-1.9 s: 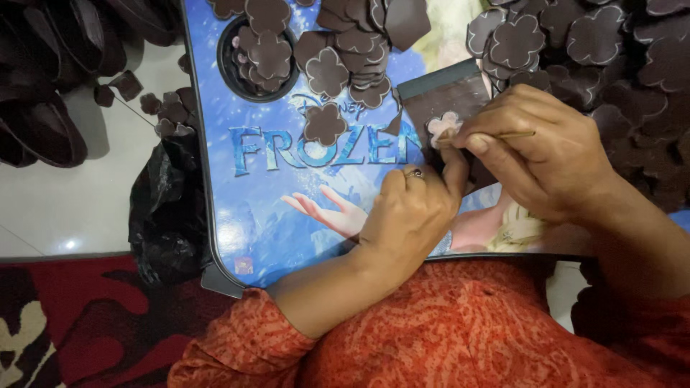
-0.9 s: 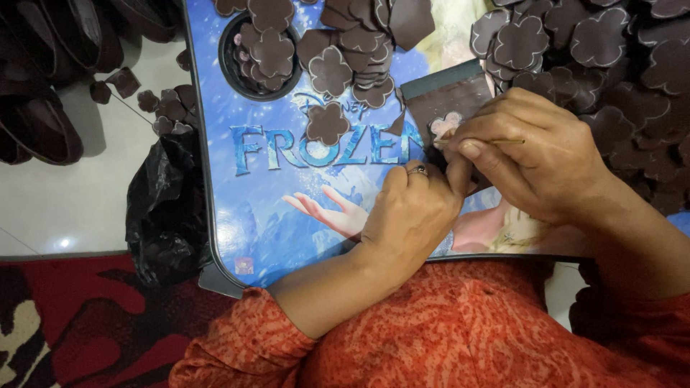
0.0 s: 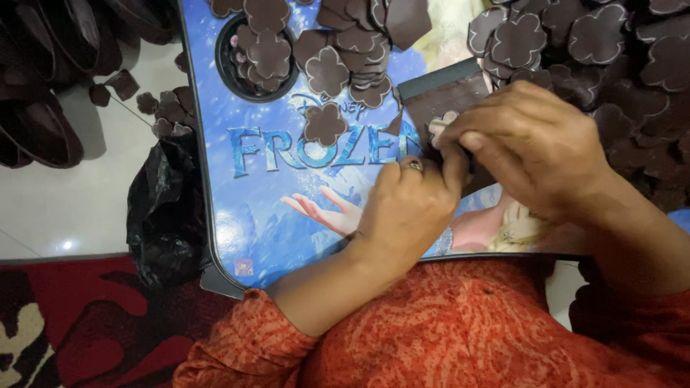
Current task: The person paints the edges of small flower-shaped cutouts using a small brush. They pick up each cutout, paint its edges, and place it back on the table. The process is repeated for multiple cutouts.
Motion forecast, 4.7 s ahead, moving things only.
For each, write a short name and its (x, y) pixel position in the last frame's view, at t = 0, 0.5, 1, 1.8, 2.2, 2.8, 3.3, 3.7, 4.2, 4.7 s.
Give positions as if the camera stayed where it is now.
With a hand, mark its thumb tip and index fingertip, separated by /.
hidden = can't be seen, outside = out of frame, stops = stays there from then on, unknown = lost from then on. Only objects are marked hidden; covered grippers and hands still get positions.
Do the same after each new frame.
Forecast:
thin yellow brush: (480, 129) (432, 177) (431, 179) (471, 160) (678, 169) (486, 159) (452, 165) (438, 184) (487, 187) (484, 169)
pink flower template: (443, 127) (396, 195) (387, 173) (427, 148) (480, 167) (469, 157) (439, 158) (426, 180) (458, 186) (458, 179)
brown leather cutout: (442, 129) (400, 187) (400, 187) (440, 163) (608, 169) hidden hidden hidden hidden hidden
brown leather cutout: (408, 20) (408, 20) (408, 20) (408, 20) (408, 20) (408, 20) (408, 20) (398, 150) (426, 211) (458, 189)
left hand: (442, 174)/(445, 146) (390, 197)/(386, 188) (382, 177)/(377, 170) (422, 152)/(418, 142) (474, 168)/(475, 157) (450, 139)/(448, 124) (398, 96)/(403, 63) (401, 119)/(400, 103) (427, 189)/(423, 168) (445, 190)/(451, 168)
right hand: (470, 136)/(471, 131) (444, 182)/(433, 177) (420, 185)/(424, 172) (462, 171)/(462, 156) (633, 180)/(642, 160) (476, 166)/(481, 150) (447, 167)/(450, 154) (429, 186)/(431, 173) (466, 193)/(474, 177) (469, 179)/(470, 168)

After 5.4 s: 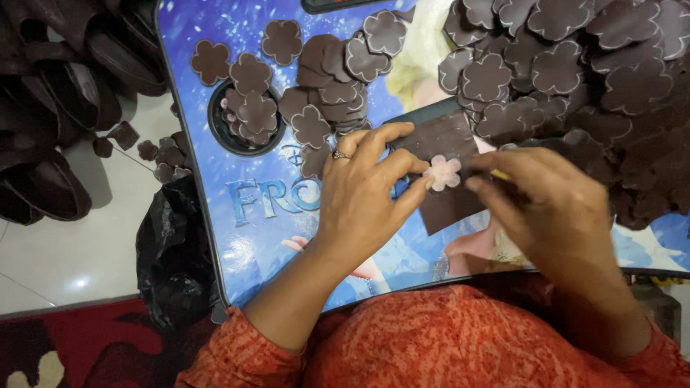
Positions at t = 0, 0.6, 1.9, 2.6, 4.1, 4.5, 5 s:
thin yellow brush: (500, 175) (479, 166) (483, 191) (480, 202) (502, 188) (512, 152) (520, 86)
pink flower template: (442, 172) (432, 167) (426, 187) (425, 197) (452, 156) (464, 130) (469, 96)
brown leather cutout: (439, 172) (433, 169) (428, 183) (427, 189) (457, 159) (464, 143) (468, 124)
left hand: (426, 182)/(419, 172) (413, 178)/(405, 167) (398, 193)/(396, 180) (400, 203)/(398, 188) (435, 215)/(442, 187) (447, 193)/(454, 152) (455, 166)/(461, 125)
right hand: (472, 182)/(479, 159) (454, 184)/(453, 147) (474, 201)/(446, 161) (451, 213)/(445, 172) (475, 179)/(471, 177) (489, 148)/(491, 141) (492, 77)/(486, 86)

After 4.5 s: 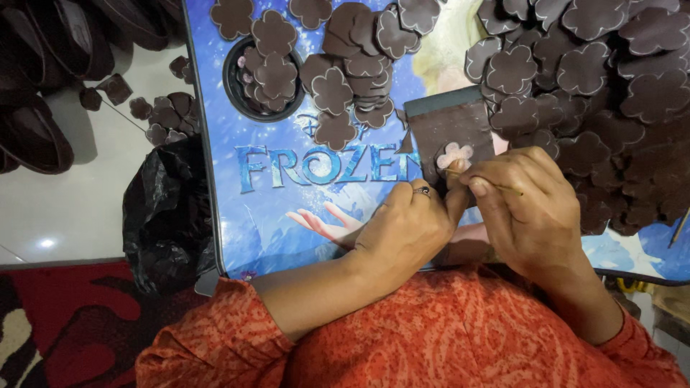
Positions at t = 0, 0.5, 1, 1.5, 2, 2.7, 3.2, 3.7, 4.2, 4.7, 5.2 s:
thin yellow brush: (487, 183) (496, 141) (524, 94) (539, 42) (546, 23) outside outside outside outside (613, 48) (588, 113)
pink flower template: (455, 158) (461, 135) (471, 104) (474, 76) (478, 53) (489, 27) (499, 5) (511, 4) (524, 13) (523, 44) (516, 89)
brown leather cutout: (454, 160) (460, 136) (469, 105) (473, 77) (477, 54) (488, 29) (497, 7) (511, 5) (523, 14) (523, 45) (516, 92)
left hand: (438, 204)/(446, 175) (446, 185)/(453, 155) (447, 162)/(462, 115) (467, 137)/(468, 82) (461, 116)/(474, 65) (466, 89)/(480, 49) (475, 73)/(500, 8) (485, 49)/outside (504, 36)/(525, 5) (513, 61)/(528, 34) (510, 107)/(521, 78)
right hand: (472, 178)/(474, 174) (479, 132)/(473, 138) (503, 85)/(500, 92) (519, 29)/(515, 38) (534, 7)/(528, 18) outside outside outside outside (597, 30)/(592, 47) (573, 94)/(571, 104)

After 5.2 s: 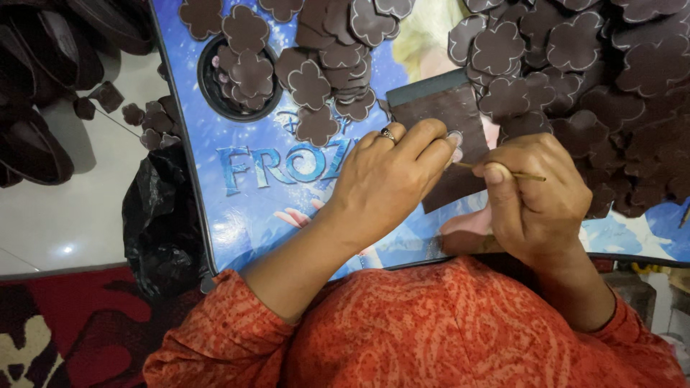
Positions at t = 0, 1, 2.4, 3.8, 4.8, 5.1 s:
thin yellow brush: (499, 172) (497, 192) (481, 199) (491, 171) (545, 148) (563, 140)
pink flower template: (450, 147) (451, 163) (447, 166) (420, 131) (528, 150) (523, 134)
brown leather cutout: (450, 149) (451, 167) (445, 169) (462, 167) hidden hidden
left hand: (446, 161)/(452, 138) (444, 176)/(454, 156) (429, 175)/(446, 160) (428, 139)/(424, 127) (519, 160)/(521, 138) (492, 53)/outside
right hand: (487, 158)/(488, 164) (483, 179)/(484, 182) (461, 188)/(465, 190) (473, 171)/(488, 146) (548, 180)/(570, 141) (543, 146)/(554, 128)

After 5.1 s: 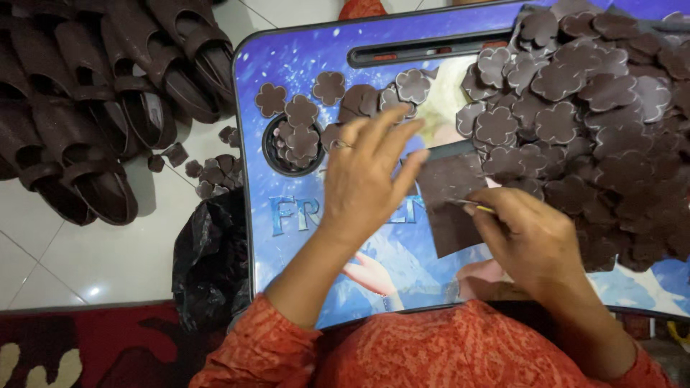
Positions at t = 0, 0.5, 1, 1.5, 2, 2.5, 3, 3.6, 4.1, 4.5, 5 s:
thin yellow brush: (485, 209) (476, 218) (468, 221) (465, 222) (465, 218) (464, 213) (463, 208) hidden hidden hidden (512, 203)
pink flower template: (464, 204) (460, 208) (451, 210) (448, 210) (471, 199) (476, 202) (435, 206) (430, 203) (430, 203) (430, 203) (477, 201)
brown leather cutout: hidden hidden hidden hidden (409, 152) (445, 191) (431, 201) (424, 201) (427, 199) (422, 200) (427, 208)
left hand: (422, 156)/(418, 125) (407, 141)/(399, 115) (392, 152)/(391, 151) (385, 135)/(381, 126) (413, 157)/(413, 150) (429, 211)/(426, 188) (430, 220)/(424, 190) (439, 220)/(428, 177) (439, 222)/(434, 184) (431, 223)/(425, 186) (428, 226)/(435, 184)
right hand: (473, 213)/(478, 201) (467, 217)/(472, 204) (459, 220)/(465, 207) (458, 219)/(462, 206) (484, 205)/(483, 199) (495, 197)/(489, 200) (447, 200)/(457, 185) (528, 298)/(536, 284) (532, 295)/(536, 283) (487, 238)/(491, 226) (496, 197)/(488, 175)

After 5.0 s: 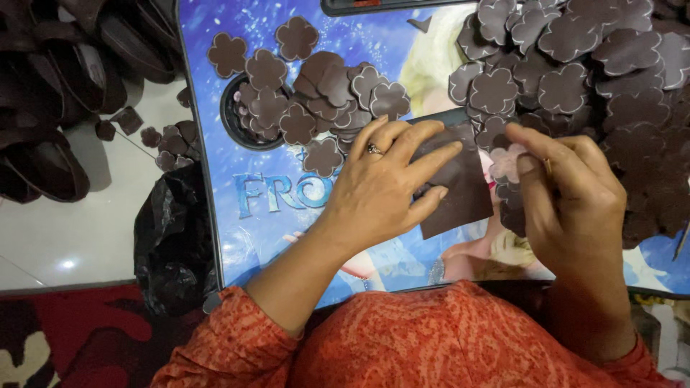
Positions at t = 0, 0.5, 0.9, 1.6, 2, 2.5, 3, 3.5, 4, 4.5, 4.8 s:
thin yellow brush: (548, 165) (512, 171) (480, 162) (468, 180) (508, 187) (486, 206) (476, 217) (481, 213) (563, 220) (470, 215) (466, 216)
pink flower template: (508, 163) (461, 181) (443, 175) (445, 182) (452, 181) (453, 182) (455, 183) (457, 183) (452, 187) (445, 187) (442, 187)
brown leather cutout: (444, 172) (441, 175) (437, 175) (440, 181) (448, 181) (452, 183) (453, 184) (456, 184) (452, 188) (445, 187) (443, 187)
left hand: (444, 194)/(456, 144) (429, 195)/(424, 161) (423, 193)/(425, 166) (433, 188)/(430, 169) (438, 187)/(436, 164) (440, 188)/(440, 167) (443, 190)/(442, 169) (437, 201)/(455, 185) (447, 223)/(452, 190) (428, 226)/(437, 199) (428, 227)/(435, 206)
right hand: (527, 157)/(522, 132) (477, 183)/(477, 166) (454, 170)/(459, 157) (453, 179)/(460, 166) (477, 189)/(491, 173) (470, 197)/(475, 178) (473, 199)/(468, 178) (475, 206)/(481, 186) (553, 206)/(534, 204) (460, 205)/(462, 204) (455, 208)/(456, 205)

